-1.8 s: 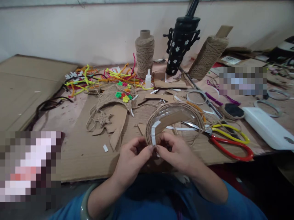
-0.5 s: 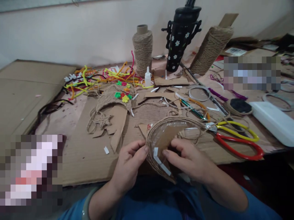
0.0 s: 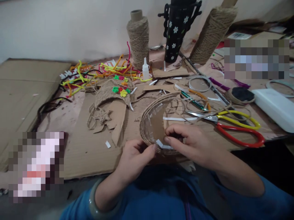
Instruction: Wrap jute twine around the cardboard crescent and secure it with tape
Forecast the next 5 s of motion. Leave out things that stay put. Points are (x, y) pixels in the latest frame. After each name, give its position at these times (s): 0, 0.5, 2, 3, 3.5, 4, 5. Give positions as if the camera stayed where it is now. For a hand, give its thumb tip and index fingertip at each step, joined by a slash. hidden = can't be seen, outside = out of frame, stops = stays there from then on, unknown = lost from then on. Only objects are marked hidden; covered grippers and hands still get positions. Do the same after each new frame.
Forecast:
twine-edged cardboard crescent: (152, 122) (148, 120) (145, 119) (144, 119) stops
white tape backing strip: (163, 146) (158, 141) hidden (154, 135) (155, 138) (152, 136) (152, 136)
left hand: (158, 144)/(158, 151) (154, 142)/(155, 151) (151, 140)/(159, 136) (150, 141)/(158, 136) (148, 138)/(152, 146) stops
right hand: (167, 138)/(166, 142) (163, 136)/(160, 136) (157, 135)/(157, 137) (159, 131)/(158, 134) (163, 133)/(157, 132) (156, 139)/(153, 140) (158, 139)/(154, 139)

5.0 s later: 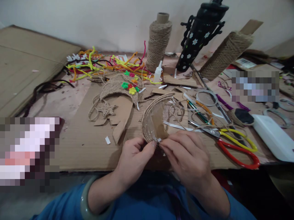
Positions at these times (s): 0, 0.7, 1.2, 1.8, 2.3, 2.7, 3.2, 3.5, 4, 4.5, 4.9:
twine-edged cardboard crescent: (152, 120) (154, 122) (155, 123) (161, 129) (175, 127) (175, 130) (175, 130) (173, 127) (170, 123) (171, 123) (168, 123)
white tape backing strip: (159, 140) hidden hidden (169, 159) (169, 154) (168, 157) (166, 151) (167, 148) (164, 146) (162, 139) (162, 145)
left hand: (155, 142)/(157, 149) (157, 144)/(163, 147) (158, 144)/(160, 154) (156, 142)/(157, 152) (163, 151)/(159, 158) (166, 153)/(163, 158) (163, 148)/(164, 156) (164, 148)/(165, 153) (158, 144)/(159, 150) (159, 145)/(157, 150) (158, 144)/(157, 148)
right hand: (165, 144)/(161, 144) (166, 138)/(166, 130) (167, 139)/(165, 131) (175, 152)/(170, 153) (171, 147)/(169, 147) (165, 145)/(166, 150) (186, 146)/(184, 153) (184, 151)/(183, 150) (177, 150)/(177, 153) (168, 146)/(168, 151) (172, 143)/(173, 146)

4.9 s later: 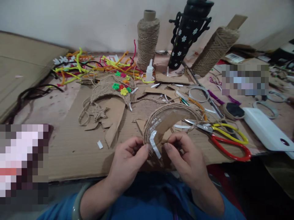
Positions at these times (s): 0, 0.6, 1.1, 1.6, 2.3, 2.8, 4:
twine-edged cardboard crescent: (159, 122) (162, 124) (161, 125) (161, 125) (162, 126) (162, 125) (164, 130)
white tape backing strip: (154, 145) (156, 147) (154, 147) (155, 147) (155, 148) (156, 150) (158, 152)
left hand: (150, 144)/(150, 149) (153, 144)/(152, 151) (150, 144)/(151, 149) (150, 143)/(154, 140) (152, 144)/(155, 144) (156, 149)/(157, 151) (155, 149)/(155, 152)
right hand: (164, 143)/(165, 145) (159, 141)/(162, 153) (177, 141)/(176, 146) (174, 143)/(173, 146) (167, 138)/(161, 138) (163, 140)/(159, 141) (165, 139)/(164, 148)

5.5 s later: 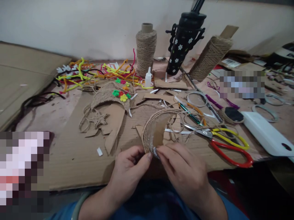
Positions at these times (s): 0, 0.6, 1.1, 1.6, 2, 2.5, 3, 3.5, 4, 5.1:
twine-edged cardboard crescent: (155, 130) (155, 130) (156, 132) (157, 134) (157, 135) (158, 136) (158, 135) (160, 136) (160, 137) (155, 136)
white tape backing strip: (155, 152) (155, 152) (157, 156) (157, 159) (158, 161) (163, 167) (163, 167) (163, 168) (162, 168) (161, 163)
left hand: (151, 153)/(151, 162) (151, 153)/(151, 163) (153, 154)/(150, 164) (153, 153)/(149, 163) (153, 154)/(149, 164) (154, 155)/(149, 164) (153, 155)/(148, 166) (153, 157)/(148, 166) (155, 157)/(148, 166) (153, 154)/(148, 163)
right hand: (160, 153)/(157, 153) (160, 155)/(156, 154) (164, 159)/(156, 150) (166, 162)/(156, 152) (168, 160)/(158, 153) (165, 163)/(158, 154) (165, 161)/(158, 154) (166, 161)/(160, 155) (165, 160)/(160, 157) (170, 155)/(169, 154)

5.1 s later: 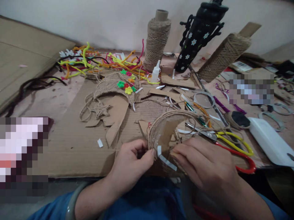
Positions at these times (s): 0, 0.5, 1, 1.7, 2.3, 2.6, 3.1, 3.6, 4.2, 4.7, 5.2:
twine-edged cardboard crescent: (161, 132) (160, 125) (160, 128) (157, 131) (155, 128) (154, 125) (156, 125) (150, 123) (150, 124) (149, 124) (145, 124)
white tape backing strip: (165, 161) (158, 149) (158, 149) (165, 155) (164, 153) (157, 147) (163, 148) (158, 148) (159, 147) (162, 147) (159, 140)
left hand: (157, 150)/(151, 159) (154, 149)/(156, 153) (156, 151)/(156, 160) (157, 147)/(155, 155) (154, 147)/(154, 151) (153, 146)/(155, 142) (156, 149)/(158, 149) (153, 148)/(154, 159) (154, 150)/(156, 162) (152, 150)/(153, 163) (153, 146)/(158, 149)
right hand: (176, 153)/(174, 152) (163, 149)/(172, 156) (162, 151)/(163, 151) (171, 144)/(164, 148) (178, 146)/(169, 146) (169, 147)/(165, 141) (170, 142)/(163, 144) (168, 144)/(163, 132) (167, 142)/(161, 134) (168, 141)/(163, 136) (166, 143)/(162, 147)

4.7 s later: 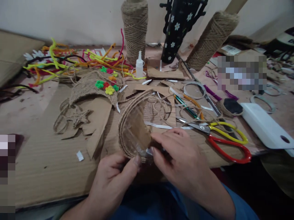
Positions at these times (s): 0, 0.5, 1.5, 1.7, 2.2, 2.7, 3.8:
twine-edged cardboard crescent: (133, 127) (127, 129) (125, 129) (125, 129) (120, 128) (119, 128) (121, 131)
white tape backing strip: (149, 152) (145, 144) (146, 145) (144, 145) (156, 139) (155, 142) (181, 149)
left hand: (138, 157)/(140, 171) (138, 153)/(145, 155) (136, 154)/(145, 154) (136, 153)/(145, 150) (134, 148)/(141, 153) (135, 147)/(141, 151) (137, 152)/(138, 157)
right hand: (154, 145)/(148, 140) (151, 147)/(147, 154) (153, 145)/(150, 147) (148, 147)/(147, 149) (167, 141)/(166, 145) (165, 139)/(162, 147) (200, 147)/(190, 139)

